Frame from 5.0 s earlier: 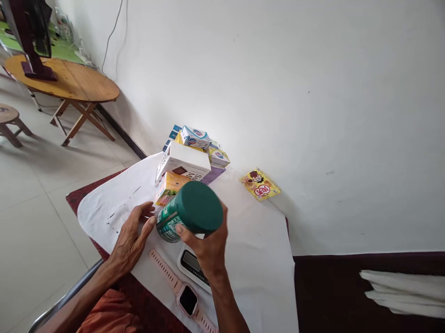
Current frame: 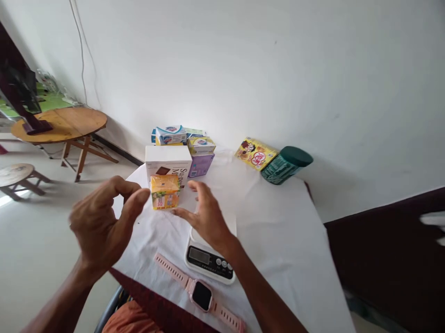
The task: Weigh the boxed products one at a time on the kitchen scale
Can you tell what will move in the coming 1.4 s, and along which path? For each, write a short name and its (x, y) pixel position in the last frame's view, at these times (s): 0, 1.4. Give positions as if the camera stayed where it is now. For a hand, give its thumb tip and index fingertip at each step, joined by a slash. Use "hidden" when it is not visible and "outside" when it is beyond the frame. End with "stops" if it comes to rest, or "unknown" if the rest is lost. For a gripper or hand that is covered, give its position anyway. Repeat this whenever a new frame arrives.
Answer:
orange wrapped pack: (165, 191) (228, 213)
left hand: (140, 188)/(137, 194) (177, 198)/(183, 202)
right hand: (169, 207)/(184, 184) (220, 234)/(237, 218)

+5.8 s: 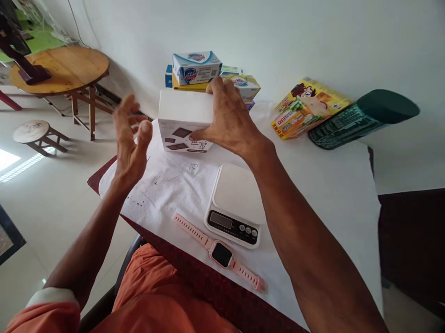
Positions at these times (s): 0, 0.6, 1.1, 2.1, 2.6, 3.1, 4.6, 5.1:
white Super Meal box: (186, 120) (276, 146) (289, 166) hidden hidden (398, 126) stops
yellow and white soap box: (245, 87) (245, 87) (245, 87) (245, 87) (245, 87) (245, 87) (248, 193) (313, 164)
left hand: (162, 145)/(172, 144) (187, 135)/(194, 143) (220, 142)/(220, 151) (226, 143)/(222, 152) (223, 145)/(223, 153) (221, 146)/(221, 155) (219, 151)/(219, 154) (225, 151)/(221, 152)
right hand: (188, 136)/(199, 98) (276, 166)/(321, 120) (289, 193)/(327, 149) unknown

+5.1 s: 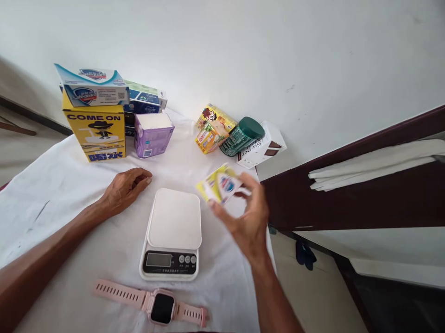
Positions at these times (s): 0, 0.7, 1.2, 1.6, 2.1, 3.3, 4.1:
yellow and white soap box: (221, 185) (257, 118) stops
blue and white soap box: (92, 86) (92, 86) (92, 86) (84, 84) (168, 177) (206, 182) (224, 118)
right hand: (211, 199)/(238, 173) (242, 113)/(259, 108) (131, 110)/(147, 89) (43, 87)/(96, 74) (151, 197)/(170, 149) (195, 195)/(219, 167) (214, 122)/(235, 119)

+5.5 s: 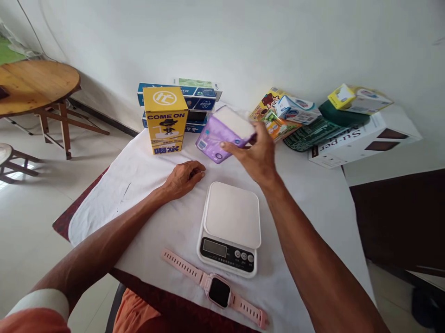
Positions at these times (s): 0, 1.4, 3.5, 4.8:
purple tissue pack: (225, 135) (309, 167) (304, 143) (304, 143)
tall yellow water glass box: (165, 118) (165, 118) (173, 117) (268, 198)
right hand: (221, 143)/(240, 127) (297, 180)/(319, 177) (156, 133)/(186, 115) (243, 230)/(289, 206)

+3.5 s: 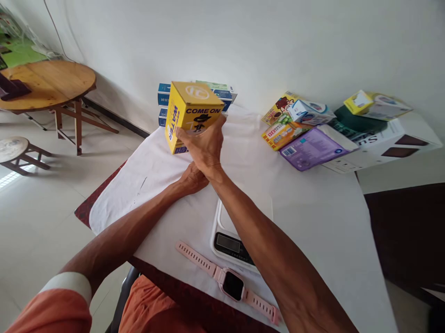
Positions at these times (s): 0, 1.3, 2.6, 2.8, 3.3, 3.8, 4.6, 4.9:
tall yellow water glass box: (193, 115) (289, 194) (380, 169) stops
blue toothpaste box: (216, 97) (216, 97) (216, 97) (216, 97) (188, 97) (250, 158) (268, 221) (262, 215)
right hand: (176, 129)/(206, 113) (263, 224)/(310, 202) (324, 174)/(394, 148) (240, 129)/(258, 100) (196, 108)/(199, 92) (256, 175)/(267, 160) (274, 237)/(294, 206) (265, 234)/(274, 210)

